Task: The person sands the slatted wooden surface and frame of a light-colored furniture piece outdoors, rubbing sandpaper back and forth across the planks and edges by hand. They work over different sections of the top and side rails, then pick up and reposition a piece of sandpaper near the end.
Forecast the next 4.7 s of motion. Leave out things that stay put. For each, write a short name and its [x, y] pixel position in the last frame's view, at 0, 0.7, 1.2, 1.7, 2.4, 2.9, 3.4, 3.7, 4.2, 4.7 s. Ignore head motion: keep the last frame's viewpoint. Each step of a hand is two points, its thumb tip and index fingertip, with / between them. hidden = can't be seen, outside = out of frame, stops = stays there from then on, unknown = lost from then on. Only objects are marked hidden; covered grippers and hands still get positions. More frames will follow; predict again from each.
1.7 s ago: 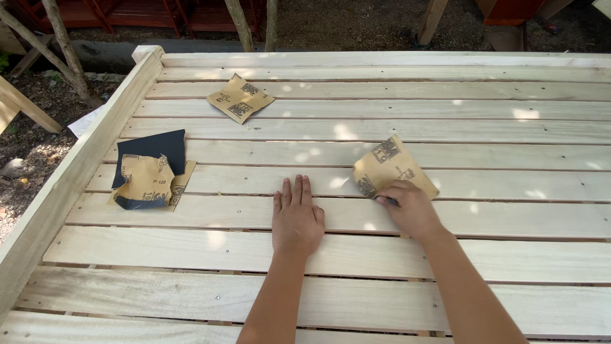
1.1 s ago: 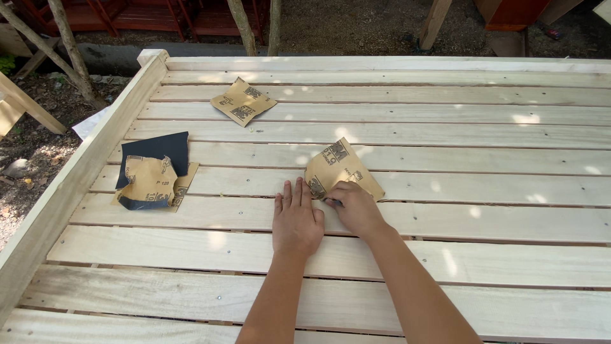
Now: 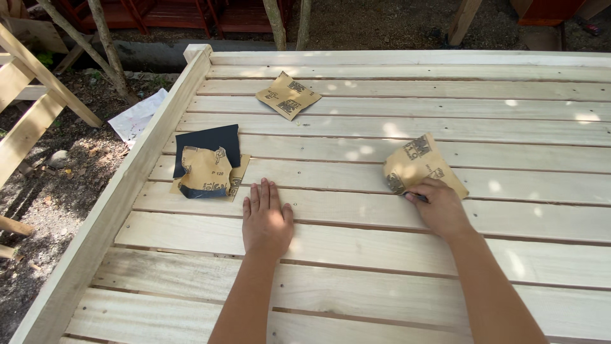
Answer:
tan-backed sandpaper sheet: [423, 170] [381, 167] [355, 193] [347, 155] [334, 217] [351, 148] [344, 176] [344, 167] [347, 151] [345, 209]
left hand: [285, 205]/[268, 181] [275, 206]/[259, 184] [278, 208]/[266, 183] [281, 209]/[269, 184] [282, 210]/[277, 184] [296, 199]/[289, 175] stops
right hand: [406, 195]/[408, 190] [366, 191]/[366, 185] [332, 219]/[332, 210] [315, 178]/[329, 149] [308, 244]/[310, 210] [321, 161]/[327, 141] [314, 198]/[320, 171] [313, 187]/[317, 162] [311, 166]/[318, 145] [316, 241]/[318, 206]

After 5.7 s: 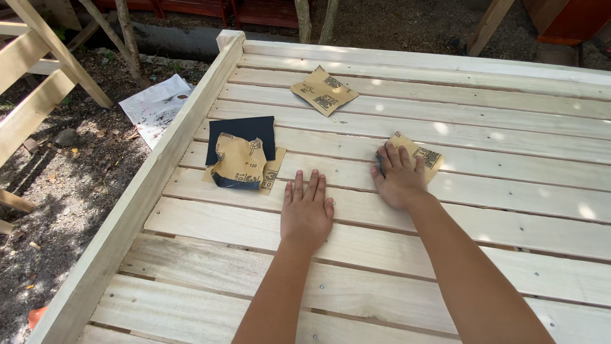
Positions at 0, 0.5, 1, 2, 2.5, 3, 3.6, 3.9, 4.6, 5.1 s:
tan-backed sandpaper sheet: [411, 160] [400, 222] [369, 242] [351, 244] [371, 226] [368, 226] [364, 246] [366, 252] [369, 250] [399, 217]
left hand: [329, 199]/[321, 175] [337, 223]/[329, 196] [319, 209]/[314, 184] [306, 245]/[294, 215] [309, 261]/[298, 229] [306, 264]/[300, 231] [306, 264]/[299, 232] [305, 265]/[298, 233] [302, 264]/[296, 233] [310, 265]/[294, 233]
right hand: [375, 167]/[382, 146] [364, 248]/[364, 214] [333, 276]/[331, 235] [313, 274]/[318, 235] [327, 243]/[338, 211] [321, 242]/[334, 211] [320, 268]/[333, 231] [322, 278]/[329, 240] [328, 277]/[332, 241] [354, 230]/[365, 202]

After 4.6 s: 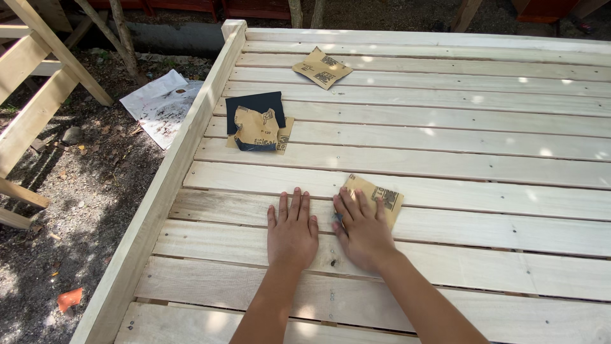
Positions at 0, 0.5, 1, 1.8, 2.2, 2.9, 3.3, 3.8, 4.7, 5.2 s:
tan-backed sandpaper sheet: [369, 202] [393, 174] [415, 237] [359, 202] [354, 265] [351, 240] [348, 316] outside outside outside
left hand: [313, 218]/[306, 194] [319, 219]/[304, 194] [370, 235]/[358, 207] [306, 245]/[297, 219] [281, 269]/[276, 240] [287, 282]/[277, 248] [279, 307]/[270, 271] [264, 314]/[262, 289] [236, 327]/[235, 292] [231, 318]/[239, 289]
right hand: [335, 227]/[337, 198] [356, 188]/[363, 165] [382, 263]/[381, 230] [323, 224]/[330, 195] [316, 293]/[321, 255] [305, 255]/[330, 223] outside/[317, 306] outside outside outside

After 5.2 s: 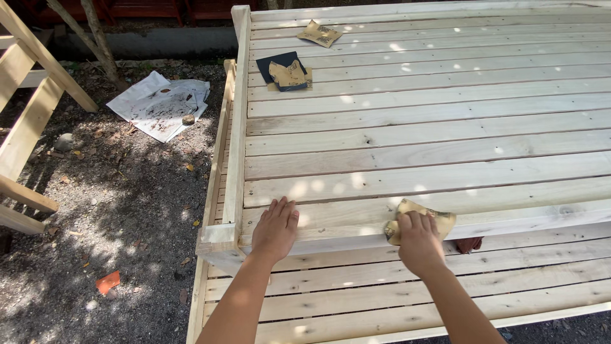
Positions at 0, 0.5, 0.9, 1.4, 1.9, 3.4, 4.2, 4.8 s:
tan-backed sandpaper sheet: [421, 223] [362, 230] [421, 203] [310, 225] [369, 217] [334, 221] [322, 222] [401, 214]
left hand: [295, 212]/[291, 200] [256, 222]/[250, 205] [249, 214]/[240, 196] [255, 216]/[246, 195] stops
right hand: [408, 240]/[401, 220] [331, 245]/[319, 227] [396, 206]/[399, 192] [308, 250]/[297, 225] [364, 246]/[351, 221] [321, 250]/[315, 228] [313, 248]/[308, 233] [386, 241]/[382, 217]

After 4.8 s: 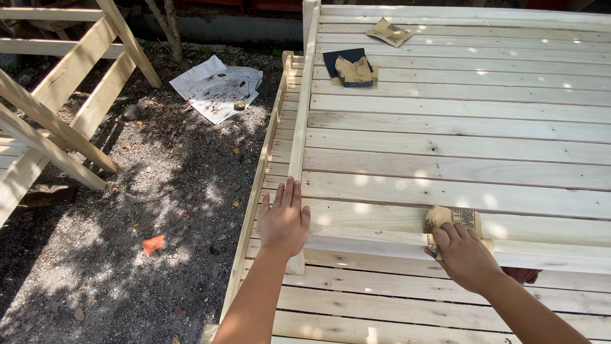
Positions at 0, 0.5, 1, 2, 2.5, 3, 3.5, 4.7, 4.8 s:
tan-backed sandpaper sheet: [453, 230] [366, 223] [399, 227] [447, 227] [441, 227] [520, 232] [430, 225] [328, 205] [311, 200]
left hand: [304, 208]/[295, 183] [301, 208]/[292, 183] [333, 222]/[318, 202] [402, 221]/[381, 200] [351, 230]/[328, 207] [387, 223]/[367, 200] [379, 229]/[360, 205] [290, 219]/[268, 199] [289, 218]/[268, 198]
right hand: [432, 255]/[431, 230] [342, 246]/[345, 226] [372, 251]/[379, 235] [423, 254]/[426, 234] [413, 254]/[419, 234] [501, 259]/[495, 231] [409, 250]/[407, 231] [327, 226]/[310, 226] [305, 225]/[290, 220]

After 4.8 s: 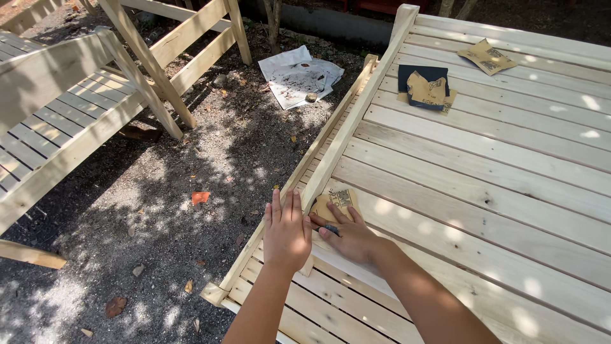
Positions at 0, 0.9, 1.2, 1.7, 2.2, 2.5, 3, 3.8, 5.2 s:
tan-backed sandpaper sheet: [335, 208] [328, 211] [390, 241] [328, 212] [326, 205] [365, 223] [321, 195] [365, 217] [361, 227]
left hand: [307, 219]/[294, 193] [325, 241]/[297, 229] [326, 236]/[299, 222] [322, 234]/[296, 221] [316, 232]/[285, 227] [311, 230]/[279, 227] stops
right hand: [319, 231]/[310, 220] [329, 242]/[307, 227] [407, 278]/[380, 266] [333, 243]/[309, 228] [326, 239]/[304, 217] [364, 258]/[343, 233] [313, 231]/[297, 203] [363, 254]/[341, 228] [374, 261]/[343, 249]

